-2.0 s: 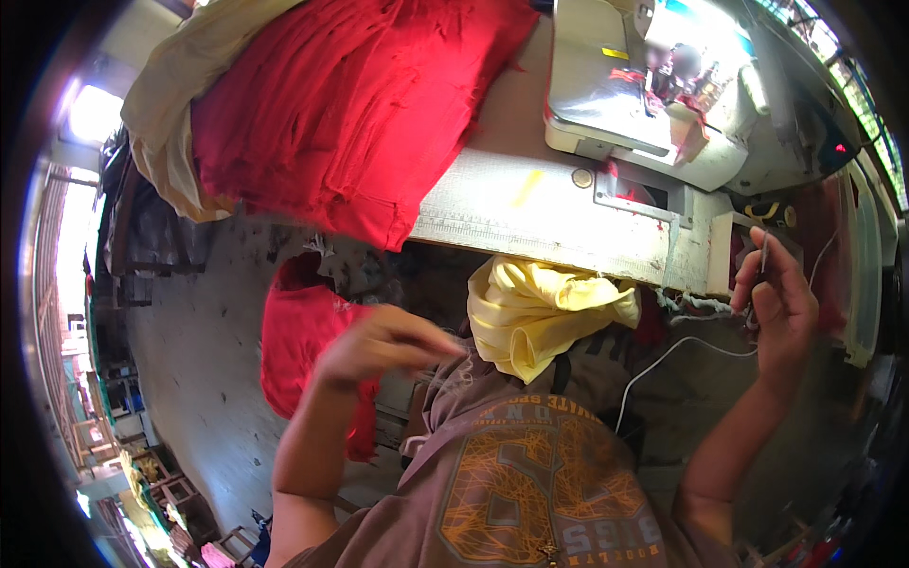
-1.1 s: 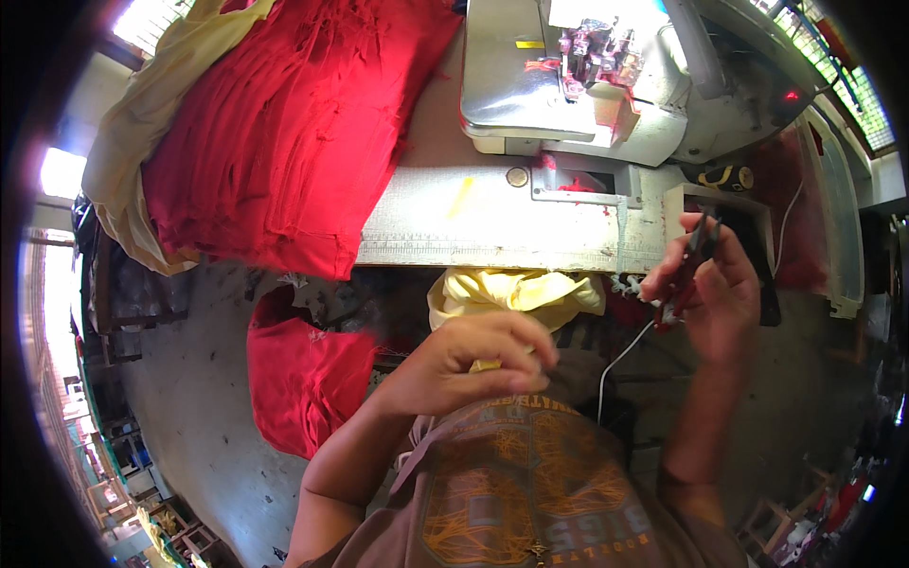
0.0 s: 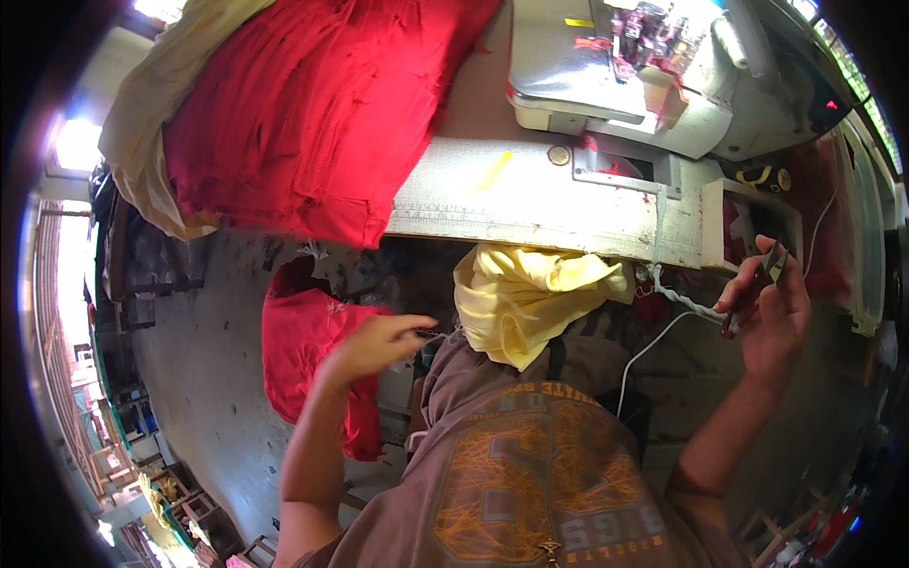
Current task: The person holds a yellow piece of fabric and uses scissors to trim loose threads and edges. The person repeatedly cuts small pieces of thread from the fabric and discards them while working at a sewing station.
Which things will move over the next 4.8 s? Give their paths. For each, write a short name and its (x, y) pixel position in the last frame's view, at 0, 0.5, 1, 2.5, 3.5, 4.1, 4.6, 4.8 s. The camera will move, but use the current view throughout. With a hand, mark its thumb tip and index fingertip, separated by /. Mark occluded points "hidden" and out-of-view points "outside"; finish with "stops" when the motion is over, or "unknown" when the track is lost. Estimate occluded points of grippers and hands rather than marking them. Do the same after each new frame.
dark thread snips: (756, 284) (752, 285) (742, 282) (727, 281) (699, 282) (692, 281) (701, 293) (705, 291)
bunch of loose pale threads: (438, 337) (343, 310) (421, 326) (450, 337) (300, 274) (383, 297) (333, 262) (316, 250)
left hand: (426, 344)/(432, 320) (317, 287)/(319, 296) (456, 362)/(454, 332) (480, 369)/(471, 368) (327, 277)/(330, 273) (424, 316)/(428, 310) (288, 245)/(284, 233) (320, 271)/(328, 250)
right hand: (776, 292)/(759, 237) (769, 290)/(757, 238) (758, 284)/(748, 234) (735, 281)/(729, 234) (704, 278)/(698, 237) (693, 280)/(690, 240) (701, 295)/(698, 253) (707, 293)/(706, 253)

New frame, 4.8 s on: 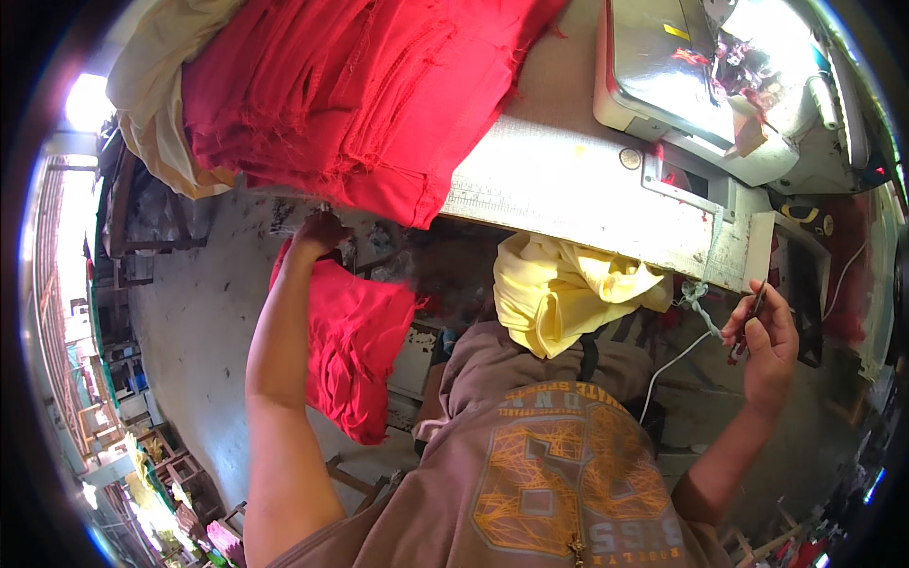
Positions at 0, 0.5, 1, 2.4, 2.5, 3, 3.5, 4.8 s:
yellow shirt with red label: (564, 288) (564, 288) (564, 288) (564, 288) (573, 282) (583, 307) (599, 305) (585, 301)
dark thread snips: (748, 318) (757, 324) (760, 331) (738, 282) (788, 313) (675, 313) (741, 316) (724, 334)
bunch of loose pale threads: (334, 217) (332, 240) (300, 225) hidden hidden hidden hidden hidden
left hand: (336, 240)/(347, 219) (287, 226)/(297, 221) (270, 188)/(270, 190) (589, 315)/(596, 271) (617, 309)/(629, 275) (615, 273)/(614, 279) (592, 237)/(579, 253) (333, 238)/(325, 218)
right hand: (751, 321)/(754, 282) (761, 326)/(763, 287) (763, 336)/(766, 296) (715, 277)/(704, 266) (771, 304)/(761, 294) (661, 320)/(665, 302) (718, 321)/(713, 321) (693, 348)/(699, 330)

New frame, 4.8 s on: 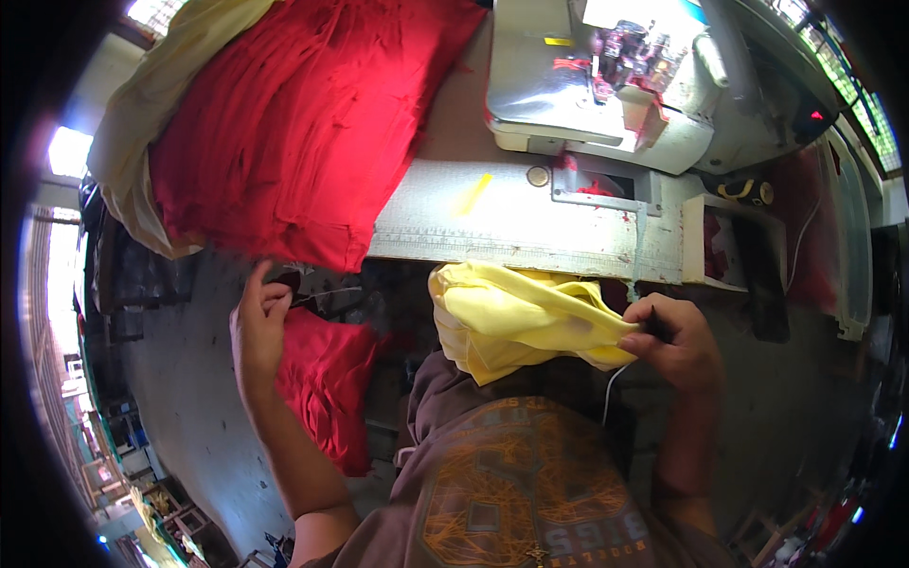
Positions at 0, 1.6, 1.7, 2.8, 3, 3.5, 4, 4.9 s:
yellow shirt with red label: (518, 318) (524, 324) (525, 324) (537, 331) (510, 312) (573, 431) (556, 355) (546, 332)
dark thread snips: (653, 328) (601, 345) (602, 345) (684, 350) (557, 367) (779, 315) (673, 324) (636, 285)
left hand: (285, 289)/(278, 273) (493, 336)/(507, 316) (494, 336)/(507, 315) (565, 296)/(563, 280) (522, 278)/(520, 253) (482, 518)/(433, 379) (539, 360)/(549, 294) (567, 277)/(566, 279)
right hand: (619, 347)/(625, 328) (567, 353)/(575, 338) (563, 354)/(572, 339) (627, 348)/(625, 337) (518, 384)/(527, 350) (694, 365)/(673, 344) (649, 334)/(637, 319) (606, 282)/(609, 282)

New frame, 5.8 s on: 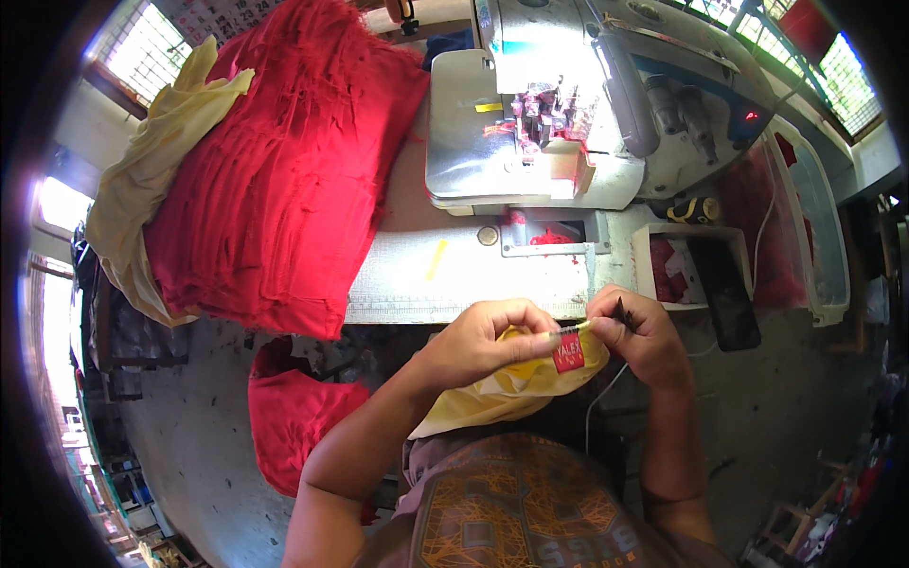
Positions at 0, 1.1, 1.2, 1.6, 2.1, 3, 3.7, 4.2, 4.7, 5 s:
dark thread snips: (623, 317) (606, 332) (574, 343) (568, 343) (569, 340) (567, 337) (563, 345) stops
left hand: (549, 346)/(550, 342) (533, 302)/(541, 318) (537, 305)/(544, 320) (535, 310)/(547, 322) (536, 310)/(546, 323) (520, 303)/(535, 309) (526, 312)/(538, 318) (524, 313)/(537, 320) (531, 314)/(542, 326) (538, 324)/(547, 335)
right hand: (594, 322)/(594, 326) (601, 333)/(591, 330) (575, 351)/(565, 352) (565, 350)/(559, 355) (566, 347)/(567, 357) (565, 350)/(548, 346) (569, 349)/(546, 359) (570, 350)/(551, 367) (566, 352)/(556, 366) (554, 354)/(558, 358)

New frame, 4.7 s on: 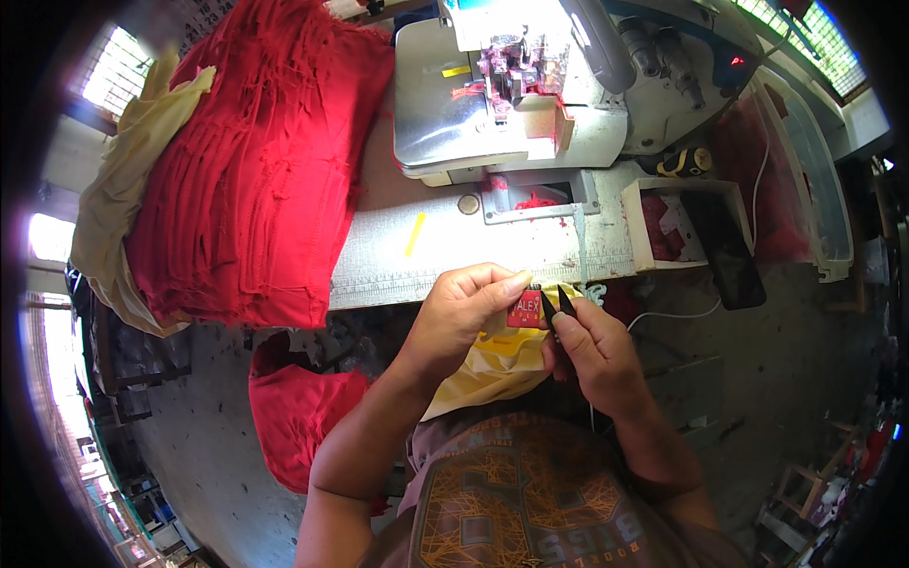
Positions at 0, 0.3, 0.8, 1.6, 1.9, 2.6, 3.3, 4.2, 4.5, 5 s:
dark thread snips: (560, 312) (558, 313) (566, 317) (569, 324) (517, 414) (591, 304) (572, 296) (601, 233) (588, 230) (577, 297)
left hand: (517, 281)/(531, 294) (526, 291)/(538, 303) (525, 289)/(535, 300) (531, 311)/(535, 308) (540, 307)/(542, 301) (546, 316)/(542, 307) (535, 325)/(530, 313) (529, 334)/(538, 301) (517, 332)/(541, 269) (508, 332)/(527, 251)
right hand: (559, 319)/(550, 336) (547, 323)/(552, 327) (548, 330)/(562, 333) (546, 335)/(558, 328) (522, 399)/(527, 385) (561, 295)/(574, 294) (545, 307)/(554, 292) (569, 236)/(571, 247) (579, 251)/(574, 228) (557, 314)/(568, 286)

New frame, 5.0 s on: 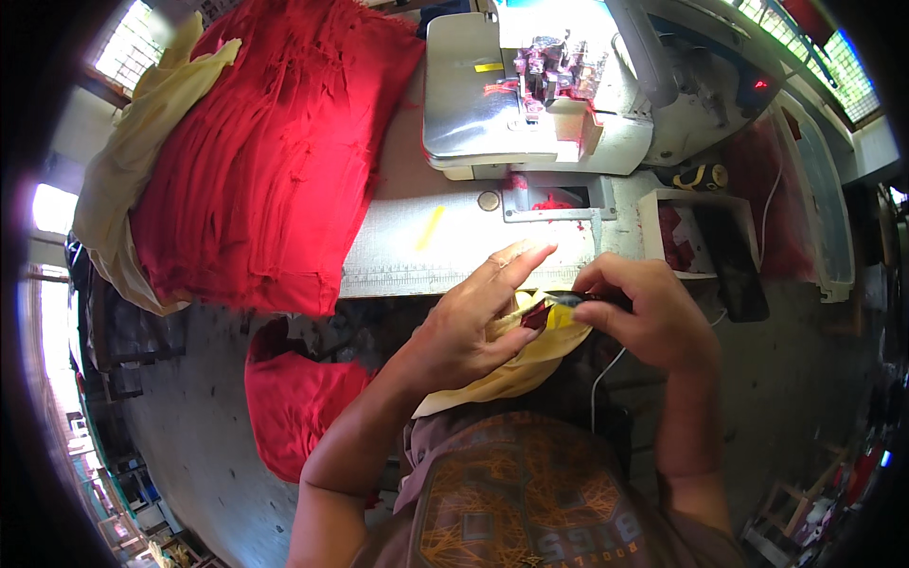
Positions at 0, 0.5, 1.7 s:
yellow shirt with red label: (516, 358) (509, 360) (85, 207)
dark thread snips: (594, 300) (587, 302) (679, 273)
left hand: (522, 331)/(548, 251) (526, 335)/(546, 247) (111, 125)/(112, 117)
right hand: (574, 315)/(585, 288) (568, 320)/(580, 276) (647, 270)/(633, 259)

